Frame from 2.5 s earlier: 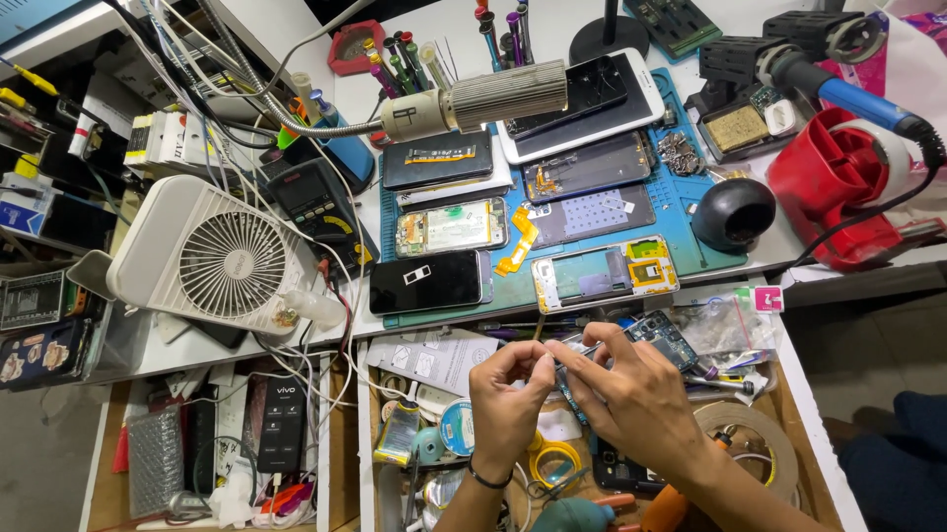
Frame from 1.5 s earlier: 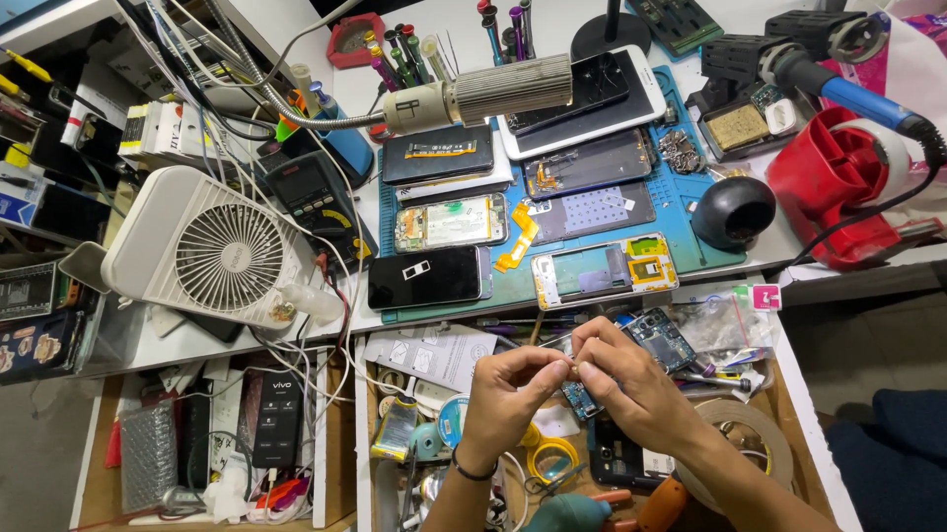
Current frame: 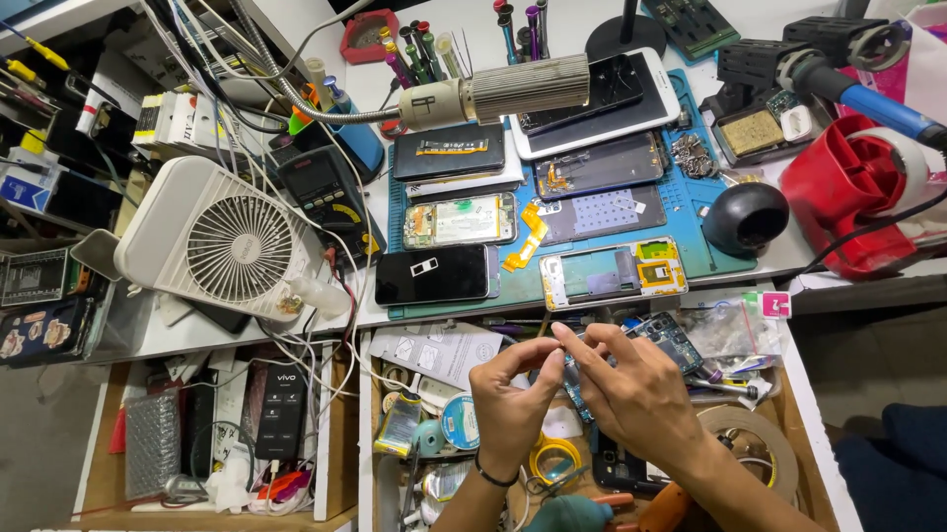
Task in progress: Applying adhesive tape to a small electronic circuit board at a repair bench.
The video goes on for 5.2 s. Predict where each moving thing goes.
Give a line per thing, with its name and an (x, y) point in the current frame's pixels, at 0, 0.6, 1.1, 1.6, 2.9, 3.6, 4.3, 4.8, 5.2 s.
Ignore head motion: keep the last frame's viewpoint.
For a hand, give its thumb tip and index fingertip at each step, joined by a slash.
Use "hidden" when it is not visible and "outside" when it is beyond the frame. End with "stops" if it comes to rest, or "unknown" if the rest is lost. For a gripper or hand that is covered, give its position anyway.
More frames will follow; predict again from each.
short tan strip of tape: hidden hidden hidden hidden (575, 364) (578, 369) (579, 362) (585, 332) (583, 330)
left hand: (559, 353)/(563, 344) (557, 352)/(562, 347) (554, 354)/(562, 357) (556, 350)/(562, 357) (573, 364)/(576, 375) (577, 368)/(580, 379) (569, 360)/(574, 364) (564, 351)/(580, 342) (564, 350)/(575, 340)
right hand: (576, 369)/(558, 327) (582, 368)/(556, 329) (579, 369)/(555, 335) (582, 377)/(554, 335) (583, 367)/(571, 372) (584, 366)/(574, 373) (592, 351)/(587, 387) (618, 329)/(577, 318) (617, 330)/(576, 313)

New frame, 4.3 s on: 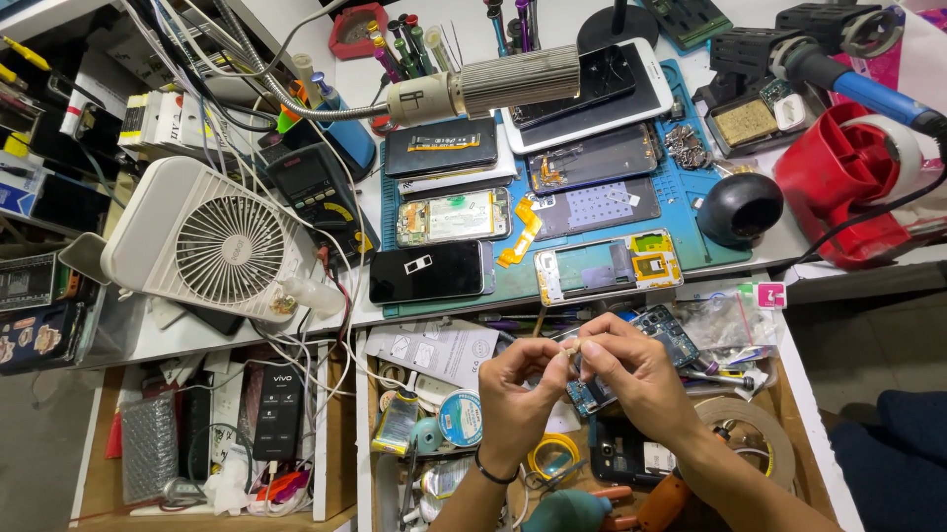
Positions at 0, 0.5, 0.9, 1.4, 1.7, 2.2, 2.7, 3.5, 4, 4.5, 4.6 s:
roll of thin brown adhesive tape: (741, 449) (741, 449) (741, 449) (741, 449) (741, 449) (741, 449) (741, 449) (741, 449) (685, 435) (621, 370) (613, 373)
short tan strip of tape: (574, 358) (580, 328) (578, 326) (522, 294) (522, 288) (519, 289) (516, 289) (505, 302) stops
left hand: (564, 356)/(568, 360) (559, 347)/(574, 337) (558, 346)/(570, 336) (511, 308)/(515, 314) (511, 297)/(510, 310) (516, 293)/(480, 317) (510, 290)/(481, 316) (683, 429)/(674, 402) (665, 427)/(665, 387) (596, 374)/(596, 349) (590, 382)/(587, 352)
right hand: (587, 347)/(583, 383) (612, 324)/(571, 313) (611, 325)/(571, 309) (657, 294)/(648, 248) (635, 308)/(616, 273) (654, 300)/(628, 276) (656, 299)/(630, 282) (761, 264)/(744, 246) (729, 302)/(681, 284) (660, 374)/(601, 347) (639, 383)/(601, 355)

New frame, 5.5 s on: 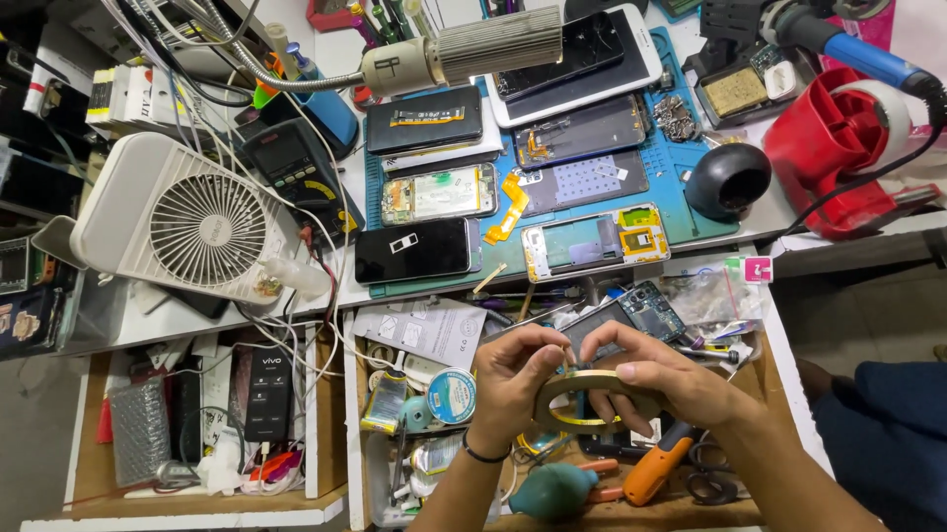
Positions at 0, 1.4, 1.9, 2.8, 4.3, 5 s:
roll of thin brown adhesive tape: (596, 400) (589, 417) (604, 440) (603, 441) (589, 424) (590, 424)
left hand: (560, 348)/(568, 346) (595, 358)/(603, 357) (604, 366)/(616, 366) stops
right hand: (616, 372)/(586, 366) (604, 373)/(599, 397) (619, 387)/(631, 417) (617, 386)/(620, 419) (611, 379)/(606, 406) (613, 380)/(605, 405)

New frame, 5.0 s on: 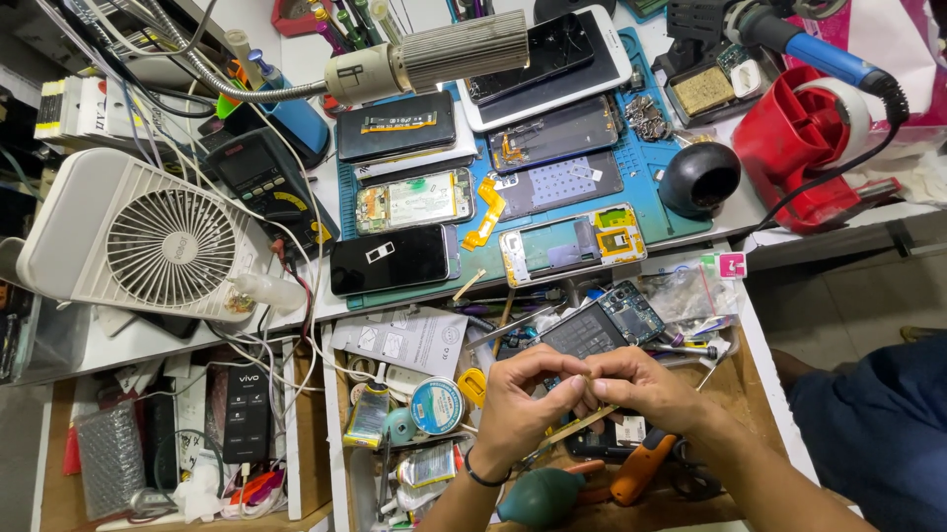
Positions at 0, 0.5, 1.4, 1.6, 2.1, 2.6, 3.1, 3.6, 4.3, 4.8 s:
roll of thin brown adhesive tape: (571, 429) (573, 428) (572, 428) (572, 426) (574, 429) (572, 432) (571, 432) (575, 437) (584, 442) (584, 443)
left hand: (583, 378)/(587, 372) (582, 378)/(588, 372) (583, 377)/(589, 371) (578, 370)/(584, 353) (585, 378)/(589, 372) (584, 378)/(586, 374) (583, 378)/(585, 378) (585, 380)/(591, 376) stops
right hand: (590, 386)/(585, 410) (591, 385)/(583, 412) (593, 385)/(587, 410) (590, 381)/(593, 408) (592, 385)/(588, 412) (592, 387)/(588, 416) (591, 390)/(589, 417) (593, 392)/(597, 420) (596, 394)/(609, 421) (596, 394)/(600, 422)

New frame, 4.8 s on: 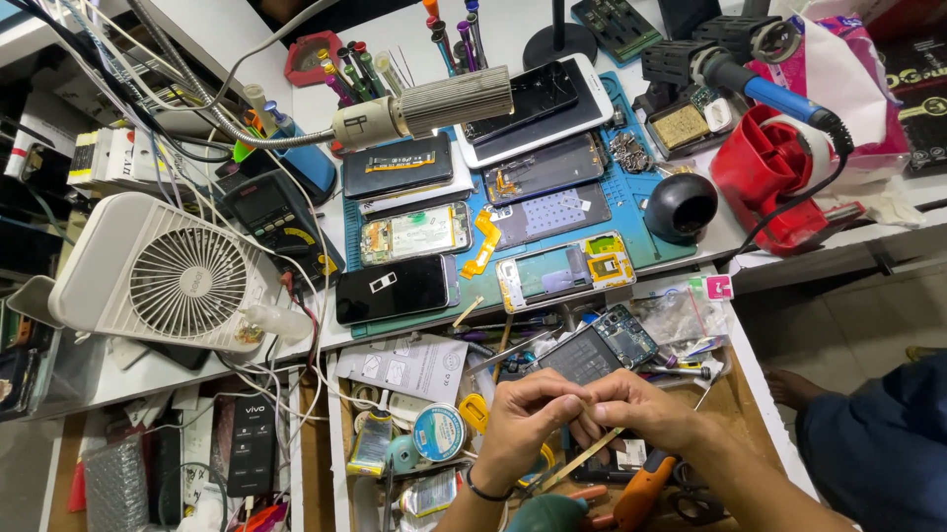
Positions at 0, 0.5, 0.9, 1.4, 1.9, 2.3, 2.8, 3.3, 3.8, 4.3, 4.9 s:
roll of thin brown adhesive tape: (579, 460) (574, 454) (575, 454) (575, 455) (581, 437) (581, 418) (589, 478) (583, 468) (591, 449) (597, 456) (587, 425)
left hand: (579, 397)/(587, 398) (573, 385)/(588, 387) (571, 383)/(587, 385) (574, 386)/(587, 387) (573, 394)/(575, 361) (564, 389)/(574, 374) (593, 425)/(608, 431) (574, 412)/(581, 423) (574, 393)/(580, 402) (591, 405)/(589, 415) (592, 427)/(586, 429)
right hand: (588, 411)/(595, 439) (587, 405)/(594, 433) (586, 404)/(595, 430) (586, 404)/(593, 432) (592, 365)/(587, 387) (592, 357)/(588, 378) (624, 400)/(616, 405) (652, 376)/(608, 356) (616, 396)/(583, 379) (598, 375)/(584, 388) (578, 389)/(579, 406)

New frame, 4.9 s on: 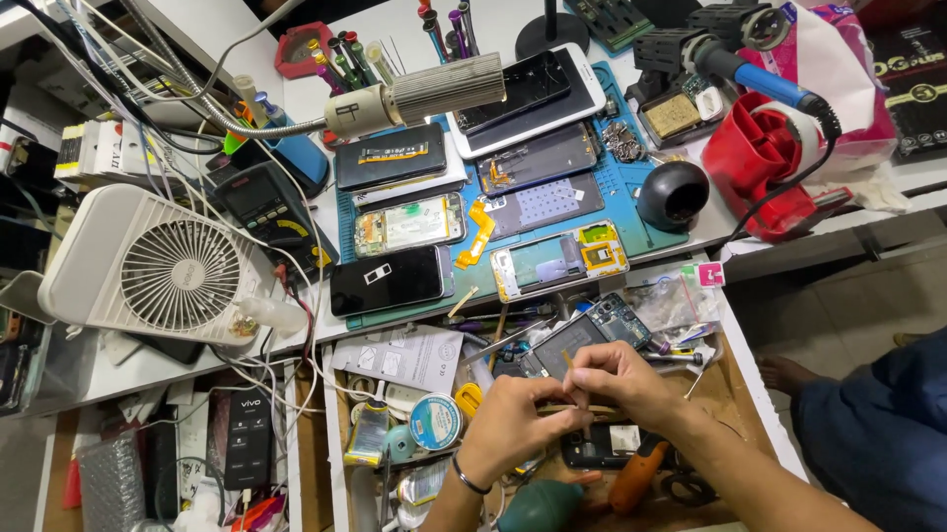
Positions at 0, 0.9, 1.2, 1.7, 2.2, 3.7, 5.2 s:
roll of thin brown adhesive tape: (580, 412) (578, 416) (580, 417) (585, 412) (587, 425) (598, 467) (603, 471)
left hand: (585, 414)/(579, 415) (558, 366)/(572, 369) (564, 374)/(571, 369) (575, 402)/(560, 372) (559, 387)/(567, 374) (558, 391)/(554, 391) (558, 379)/(572, 376)
right hand: (571, 377)/(572, 394) (578, 386)/(592, 412) (580, 389)/(601, 409) (577, 379)/(586, 406) (596, 354)/(586, 368) (566, 403)/(561, 418) (568, 410)/(583, 428)

